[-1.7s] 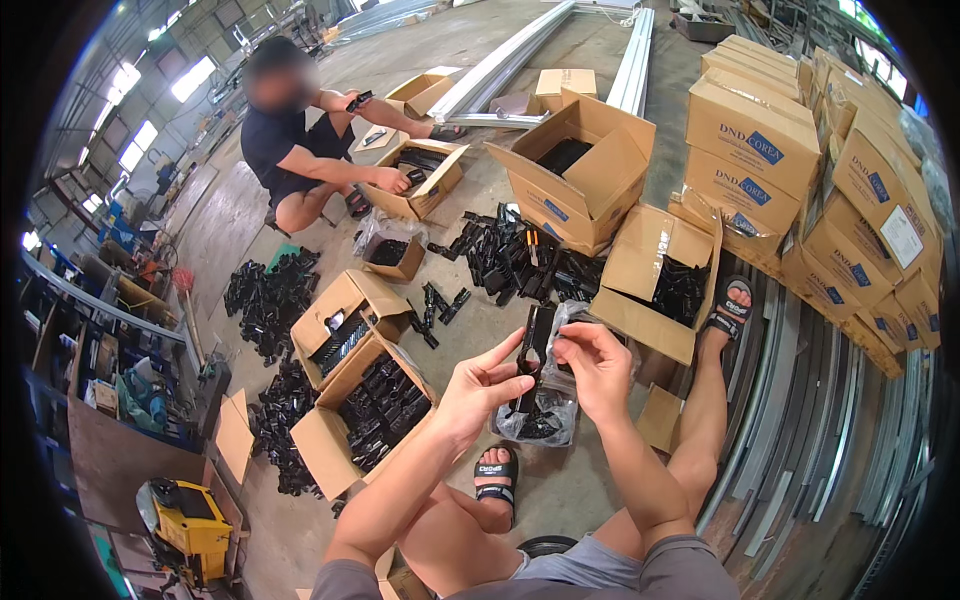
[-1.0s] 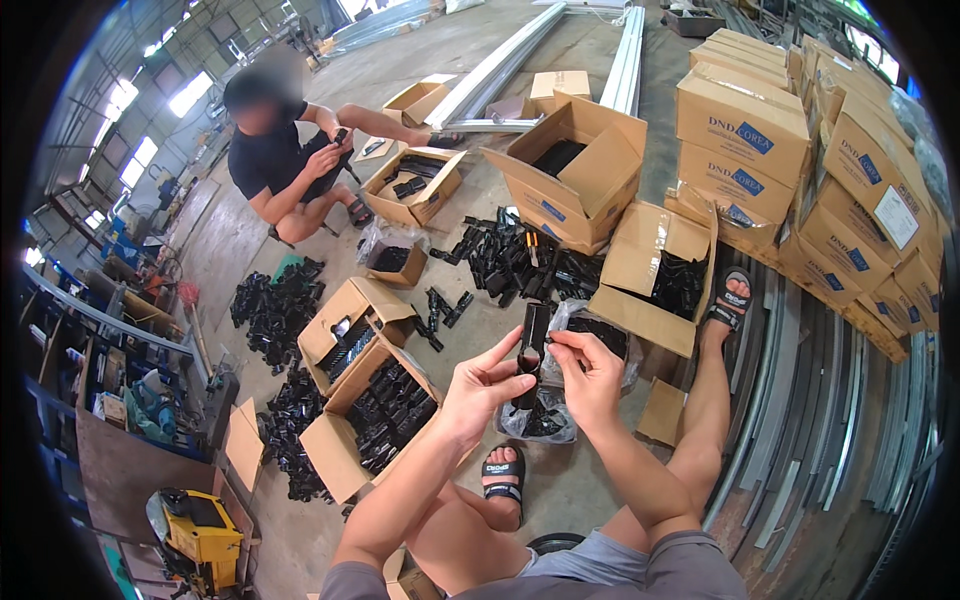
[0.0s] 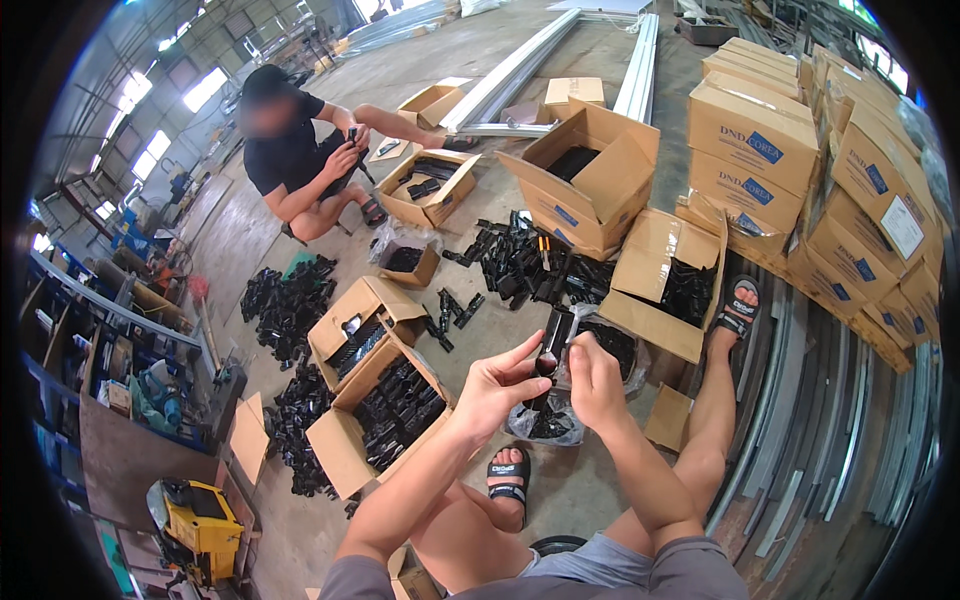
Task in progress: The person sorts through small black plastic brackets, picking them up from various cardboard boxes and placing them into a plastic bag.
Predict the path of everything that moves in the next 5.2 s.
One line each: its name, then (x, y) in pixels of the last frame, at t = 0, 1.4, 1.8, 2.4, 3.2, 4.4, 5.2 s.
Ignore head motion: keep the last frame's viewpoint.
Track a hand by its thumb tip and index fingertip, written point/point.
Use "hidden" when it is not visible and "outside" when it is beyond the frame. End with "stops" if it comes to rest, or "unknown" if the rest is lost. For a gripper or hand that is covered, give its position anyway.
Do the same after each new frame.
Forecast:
black clamp bracket: (550, 352) (547, 361) (386, 393) (393, 454) hidden hidden hidden
black clamp bracket: hidden hidden hidden hidden hidden (555, 367) (574, 363)
left hand: (547, 384)/(540, 330) (541, 391)/(546, 343) (393, 411)/(385, 372) (395, 470)/(388, 453) (522, 328)/(513, 323) (521, 401)/(511, 391) (561, 379)/(555, 365)
right hand: (569, 350)/(571, 353) (577, 342)/(577, 378) (606, 348)/(603, 379) (603, 384)/(599, 405) (556, 438)/(550, 452) (567, 366)/(552, 352) (593, 349)/(578, 361)

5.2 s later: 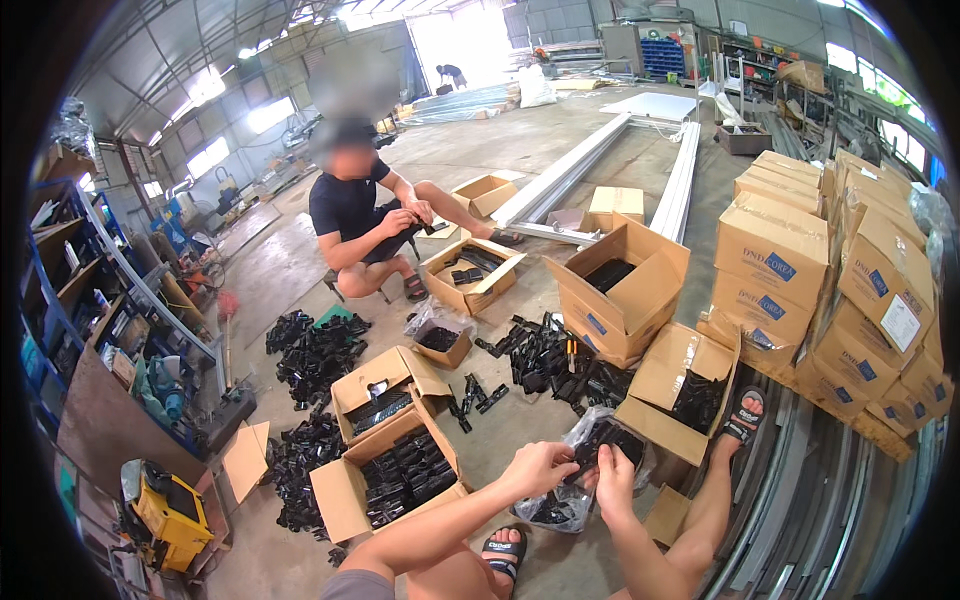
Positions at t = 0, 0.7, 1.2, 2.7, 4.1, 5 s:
black clamp bracket: (586, 454) (586, 461) (589, 465) (586, 468) (533, 458) (540, 456)
left hand: (572, 467)/(569, 454) (578, 473)/(577, 453) (586, 485)/(589, 468) (584, 499)/(585, 474) (521, 483)/(534, 437) (518, 478)/(535, 436)
right hand: (605, 443)/(590, 453) (602, 447)/(595, 453) (599, 452)/(598, 451) (603, 452)/(597, 450) (553, 508)/(557, 507) (607, 447)/(611, 445)

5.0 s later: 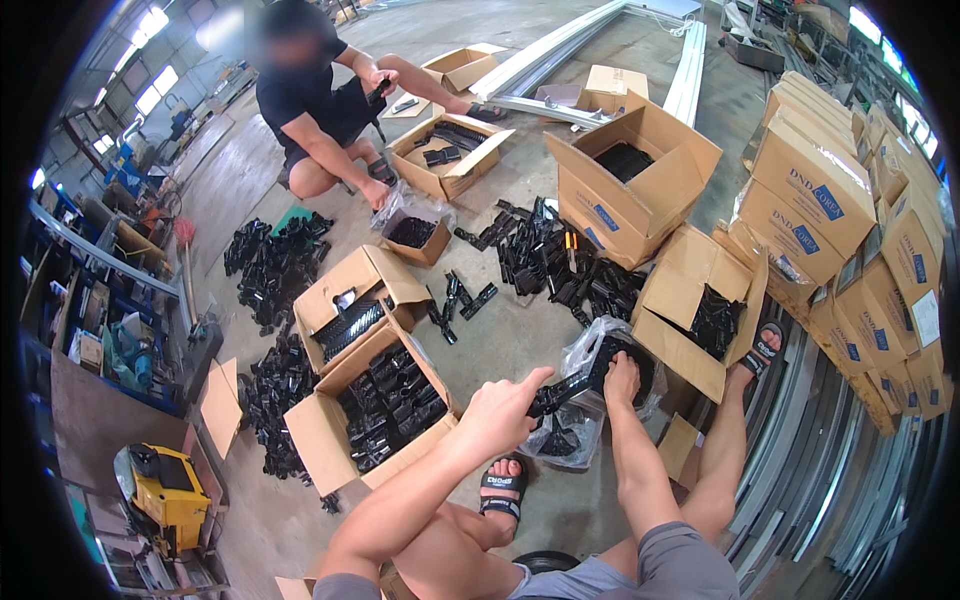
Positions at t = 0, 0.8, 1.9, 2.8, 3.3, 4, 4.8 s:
black clamp bracket: (555, 394) (571, 394) (553, 373) (569, 360) (588, 370) (607, 378) (607, 380)
left hand: (529, 422)/(547, 368) (540, 414)/(569, 368) (541, 417)/(541, 344) (557, 402)/(554, 336) (582, 410)/(578, 344) (599, 418)/(595, 350) (597, 422)/(598, 353)
right hand: (612, 360)/(616, 358) (586, 398)/(589, 391) (552, 436)/(552, 435) (579, 403)/(581, 395) (618, 369)/(623, 355) (630, 373)/(635, 363) (632, 374)/(635, 366)

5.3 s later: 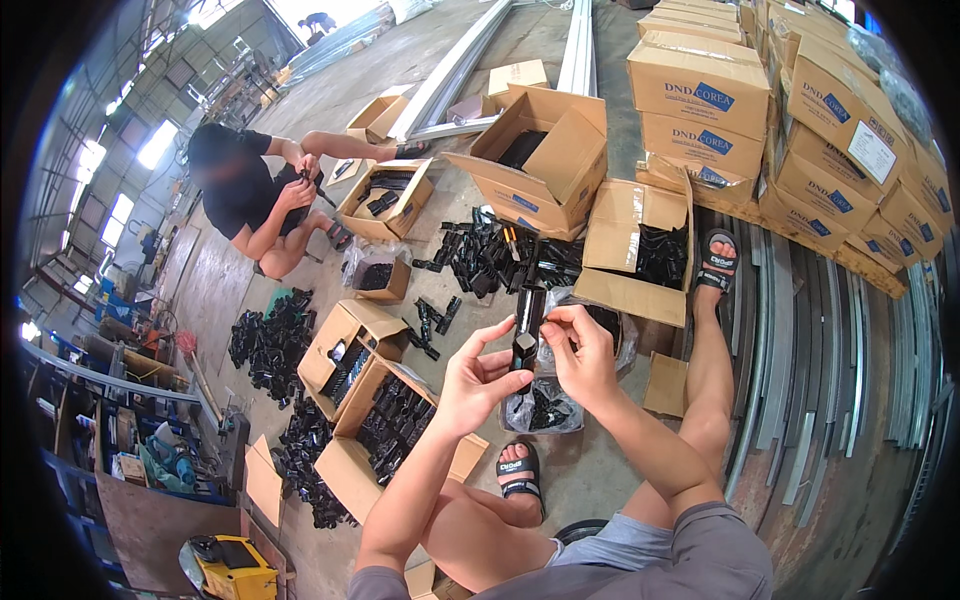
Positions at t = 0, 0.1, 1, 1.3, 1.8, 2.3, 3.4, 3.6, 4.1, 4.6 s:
black clamp bracket: (526, 337) (526, 337) (525, 338) (535, 341) (533, 339) (539, 338) (550, 341) (542, 354) (536, 338) (527, 349)
right hand: (545, 325)/(551, 320) (545, 325)/(552, 320) (545, 327)/(551, 319) (557, 322)/(558, 330) (551, 328)/(556, 340) (560, 328)/(563, 329) (586, 315)/(571, 327) (566, 331)/(555, 338) (562, 341)/(553, 342) (532, 382)/(539, 342)

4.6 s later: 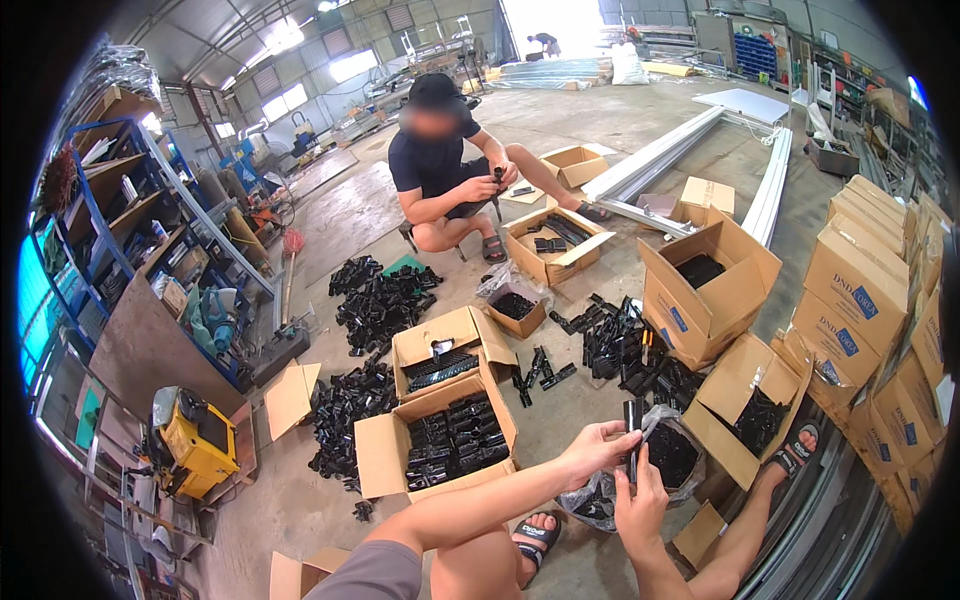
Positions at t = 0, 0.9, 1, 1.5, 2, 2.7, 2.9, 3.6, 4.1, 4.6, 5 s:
black clamp bracket: (633, 444) (640, 470) (637, 470) (636, 464) (616, 463) (609, 444) (604, 444) (602, 456) (607, 466) (617, 461) (628, 458)
left hand: (638, 433)/(642, 432) (636, 485)/(638, 453) (631, 486)/(634, 453) (628, 488)/(633, 464) (605, 487)/(611, 462) (594, 463)/(606, 436) (589, 462)/(600, 436) (581, 468)/(596, 440) (591, 477)/(610, 447) (594, 475)/(609, 444) (606, 473)/(632, 441)
right hand: (622, 474)/(646, 444) (653, 466)/(657, 451) (649, 467)/(652, 452) (649, 462)/(651, 450) (637, 460)/(633, 450) (681, 454)/(684, 452) (663, 473)/(666, 473) (654, 452)/(656, 442) (622, 465)/(622, 457) (643, 456)/(649, 440) (645, 455)/(646, 439)

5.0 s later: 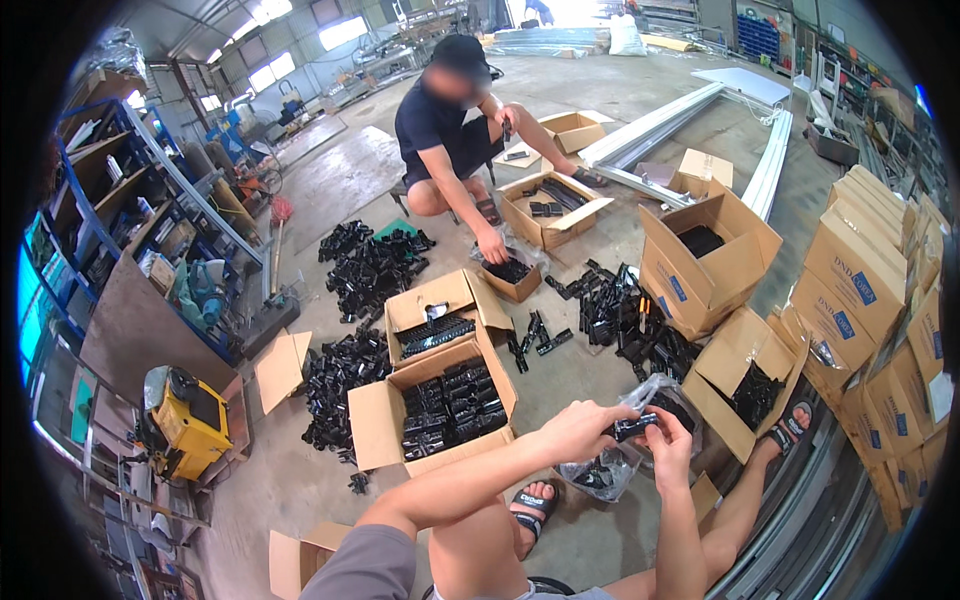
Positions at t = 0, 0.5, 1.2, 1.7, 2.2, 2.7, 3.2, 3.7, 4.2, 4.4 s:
black clamp bracket: (630, 427) (639, 433) (646, 430) (645, 430) (649, 434) (644, 435) (641, 440) (623, 395) (630, 389) (621, 390)
left hand: (609, 443)/(635, 410) (628, 451)/(654, 416) (631, 443)/(655, 414) (639, 442)/(658, 411) (636, 441)/(652, 420) (636, 445)/(654, 421) (627, 457)/(648, 420) (620, 405)/(625, 379) stops
right hand: (646, 425)/(647, 409) (664, 430)/(660, 422) (670, 427)/(666, 420) (679, 427)/(675, 416) (675, 429)/(674, 417) (673, 430)/(672, 417) (680, 429)/(668, 423) (602, 467)/(608, 459) (595, 475)/(601, 477) (594, 479)/(596, 481)

